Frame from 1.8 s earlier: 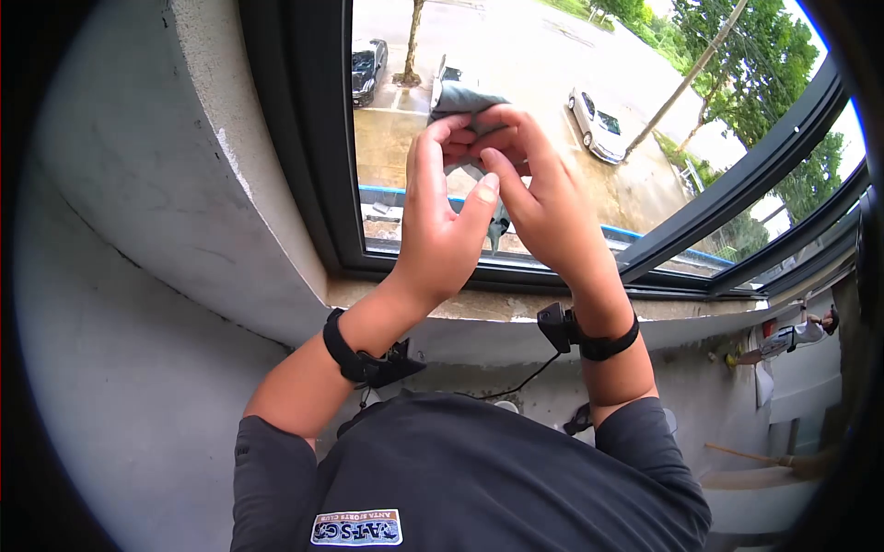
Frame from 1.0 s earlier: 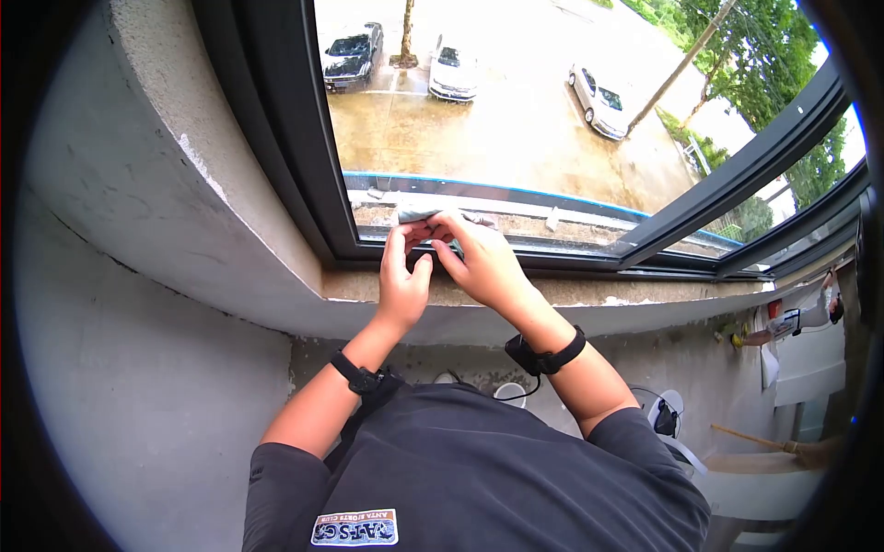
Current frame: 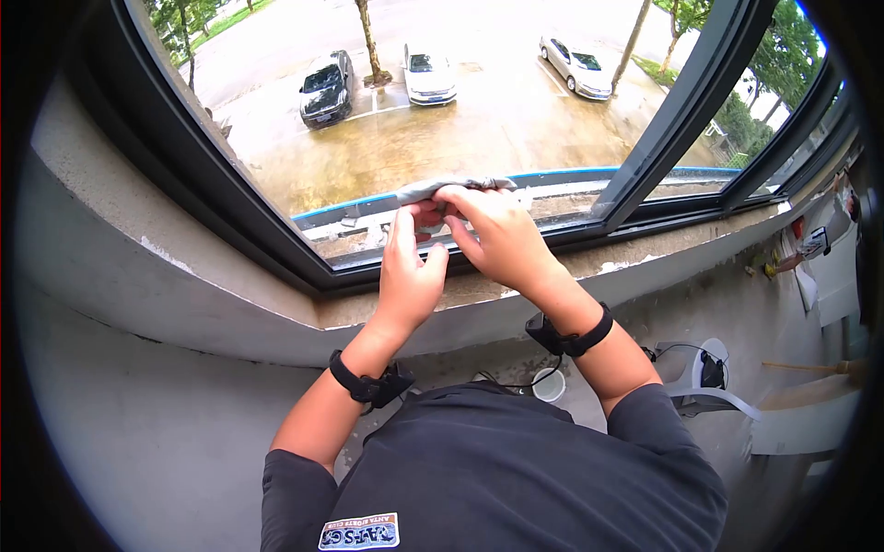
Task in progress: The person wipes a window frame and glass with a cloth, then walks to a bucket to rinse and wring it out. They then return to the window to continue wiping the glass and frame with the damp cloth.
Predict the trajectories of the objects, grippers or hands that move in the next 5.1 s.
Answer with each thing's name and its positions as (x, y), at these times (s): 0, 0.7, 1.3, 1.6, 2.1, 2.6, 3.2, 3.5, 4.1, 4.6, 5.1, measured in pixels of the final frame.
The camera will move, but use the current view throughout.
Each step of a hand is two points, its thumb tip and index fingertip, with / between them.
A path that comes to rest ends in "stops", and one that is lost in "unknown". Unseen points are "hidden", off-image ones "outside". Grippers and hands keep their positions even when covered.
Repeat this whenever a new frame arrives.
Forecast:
grey-blue cleaning cloth: (449, 189) (444, 102) (458, 230) (462, 233) (508, 165) (532, 128) (477, 228) (483, 230) (521, 222) (589, 127) (589, 147)
left hand: (438, 243)/(434, 207) (412, 163)/(412, 142) (451, 271)/(439, 248) (425, 252)/(447, 245) (398, 236)/(452, 215) (410, 244)/(457, 235) (466, 271)/(466, 257) (477, 278)/(477, 248) (521, 282)/(527, 238) (582, 213)/(567, 141) (569, 213)/(555, 155)
right hand: (454, 222)/(443, 199) (456, 167)/(426, 115) (458, 261)/(449, 238) (461, 266)/(458, 241) (511, 195)/(505, 174) (527, 164)/(531, 139) (469, 262)/(465, 242) (480, 265)/(480, 242) (523, 247)/(522, 231) (596, 160)/(594, 139) (596, 178)/(592, 157)

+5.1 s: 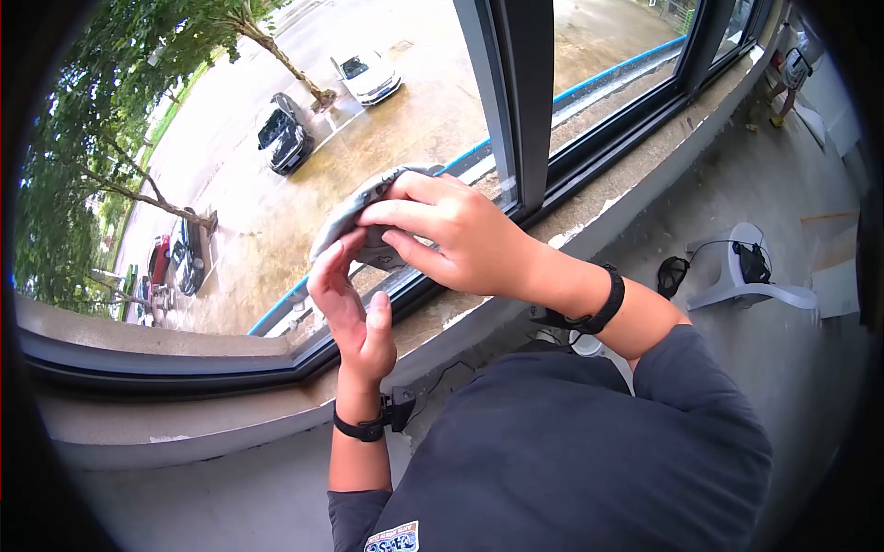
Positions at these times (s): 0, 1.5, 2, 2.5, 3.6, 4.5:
grey-blue cleaning cloth: (370, 200) (430, 94) (475, 100) (509, 206) (463, 191) (255, 332)
left hand: (386, 293)/(334, 241) (435, 208)/(382, 140) (474, 211)/(443, 152) (496, 256)/(489, 221) (384, 247)/(431, 218) (251, 381)/(246, 350)
right hand: (393, 238)/(370, 219) (443, 179)/(424, 122) (496, 210)/(482, 135) (515, 271)/(508, 218) (468, 260)/(444, 214) (304, 378)/(255, 352)

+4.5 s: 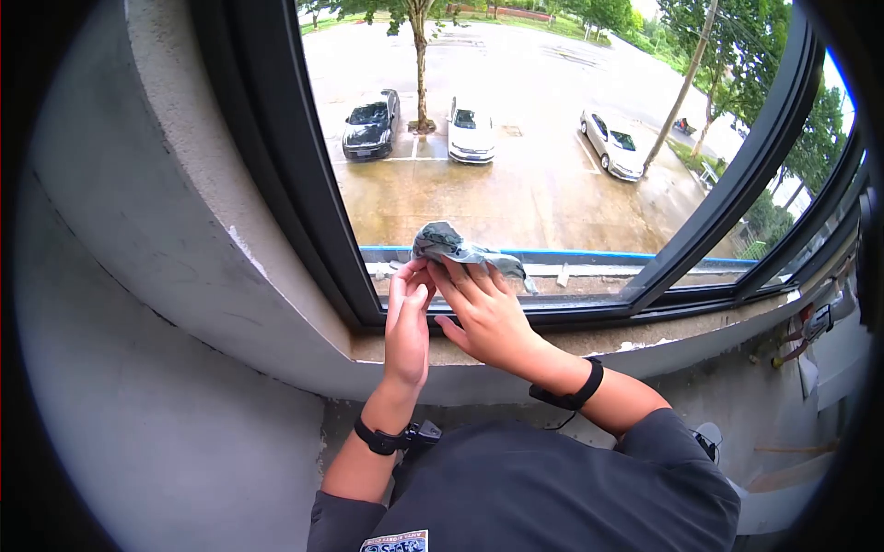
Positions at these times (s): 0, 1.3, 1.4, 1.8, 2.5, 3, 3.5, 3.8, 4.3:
grey-blue cleaning cloth: (459, 250) (405, 196) (405, 204) (384, 161) (550, 181) (632, 179) (602, 194) (534, 231) (517, 214)
left hand: (418, 285)/(424, 257) (431, 302)/(388, 235) (426, 305)/(384, 241) (424, 284)/(372, 211) (557, 280)/(553, 212) (618, 251)/(641, 197) (563, 262)/(582, 211) (510, 292)/(516, 249) (505, 278)/(499, 223)
right hand: (446, 322)/(436, 265) (415, 283)/(382, 217) (412, 289)/(381, 224) (399, 255)/(357, 189) (531, 278)/(545, 208) (623, 275)/(636, 230) (602, 267)/(618, 210) (527, 296)/(530, 246) (511, 280)/(515, 227)

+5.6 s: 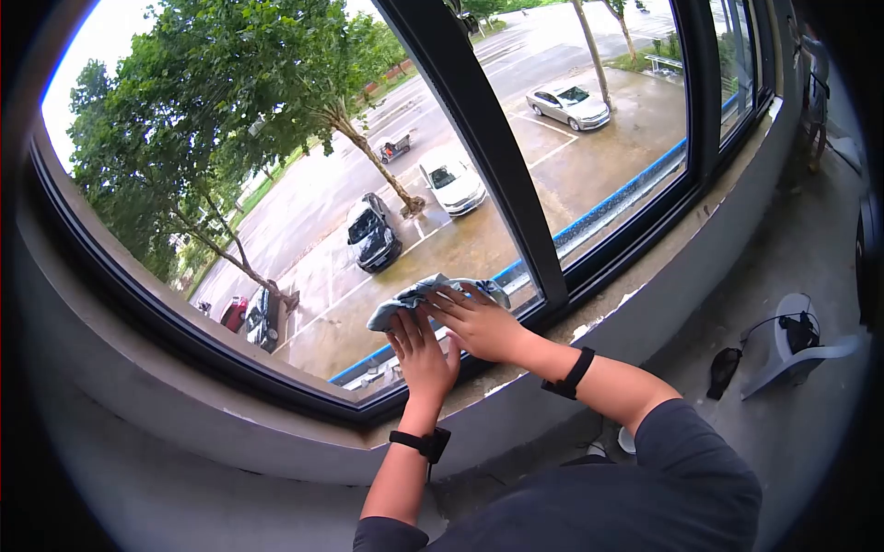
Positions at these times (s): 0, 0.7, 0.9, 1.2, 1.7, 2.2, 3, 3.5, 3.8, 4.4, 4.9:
grey-blue cleaning cloth: (431, 293) (487, 277) (482, 252) (463, 199) (403, 167) (274, 277) (243, 328) (190, 297) (147, 260) (124, 245) (159, 287)
left hand: (452, 337)/(413, 308) (503, 325)/(482, 287) (498, 306)/(479, 261) (487, 265)/(474, 212) (431, 242)/(401, 183) (323, 326)/(273, 291) (282, 367)/(246, 339) (227, 333)/(192, 306) (178, 307)/(148, 274) (156, 293)/(125, 258) (198, 332)/(162, 302)
right hand: (452, 332)/(426, 304) (508, 319)/(496, 286) (507, 298)/(493, 262) (500, 261)/(488, 216) (437, 239)/(417, 185) (325, 327)/(289, 291) (284, 372)/(254, 345) (236, 344)/(201, 308) (191, 316)/(154, 275) (161, 283)/(133, 255) (206, 321)/(172, 302)

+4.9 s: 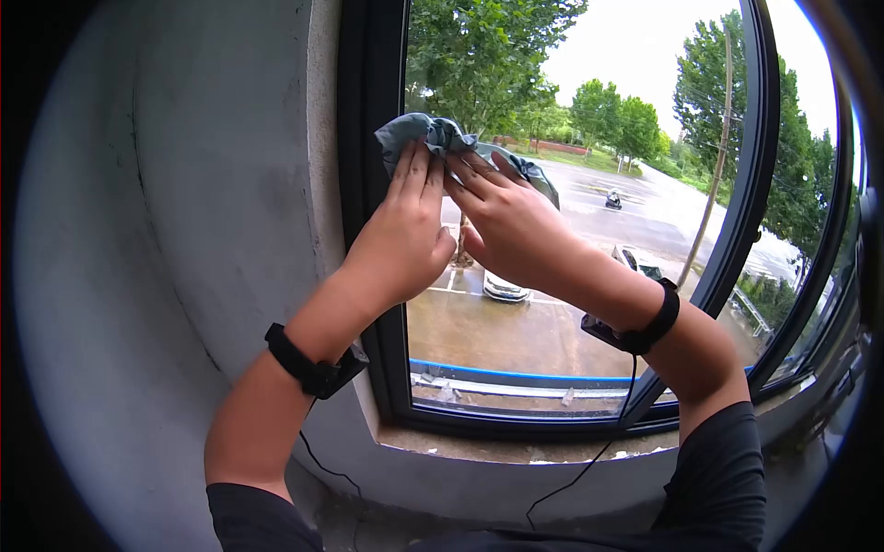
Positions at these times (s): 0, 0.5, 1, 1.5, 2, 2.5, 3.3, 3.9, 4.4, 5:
grey-blue cleaning cloth: (453, 142) (443, 250) (453, 203) (515, 92) (619, 166) (558, 281) (529, 124) (646, 117) (714, 199) (728, 191)
left hand: (439, 225)/(435, 156) (427, 326)/(422, 264) (440, 288)/(430, 216) (492, 179)/(486, 99) (592, 246)/(600, 173) (531, 354)/(538, 293) (487, 225)/(500, 133) (604, 204)/(630, 120) (675, 273)/(708, 201) (690, 259)/(720, 195)
right hand: (467, 227)/(449, 170) (453, 325)/(441, 279) (463, 281)/(446, 230) (513, 180)/(505, 119) (603, 262)/(617, 189) (569, 352)/(557, 299) (528, 228)/(516, 150) (627, 207)/(638, 134) (689, 276)/(711, 214) (699, 266)/(725, 206)

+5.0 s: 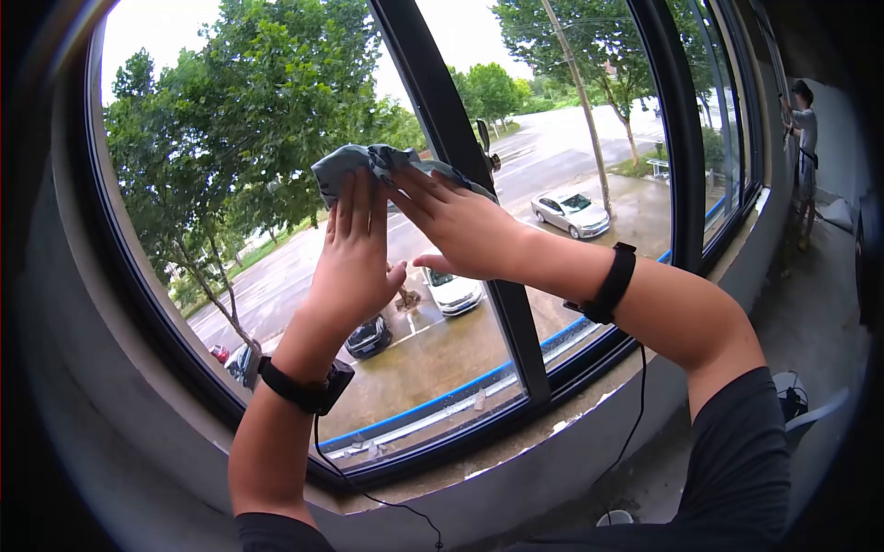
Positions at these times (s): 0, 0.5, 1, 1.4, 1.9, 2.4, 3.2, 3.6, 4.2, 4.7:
grey-blue cleaning cloth: (391, 166) (349, 86) (279, 126) (198, 192) (156, 225) (146, 230) (163, 288) (201, 329) (236, 366) (190, 293)
left hand: (398, 262)/(377, 182) (349, 168)/(336, 95) (291, 205)/(263, 137) (225, 256)/(186, 212) (185, 273)/(153, 236) (178, 273)/(149, 236) (204, 334)/(165, 296) (244, 378)/(201, 341) (272, 422)/(233, 379) (219, 351)/(185, 306)
right hand: (413, 261)/(391, 186) (359, 190)/(352, 101) (296, 222)/(277, 138) (224, 274)/(193, 212) (180, 297)/(155, 238) (174, 300)/(150, 241) (201, 355)/(166, 305) (242, 388)/(204, 345) (269, 429)/(238, 384) (229, 358)/(196, 309)

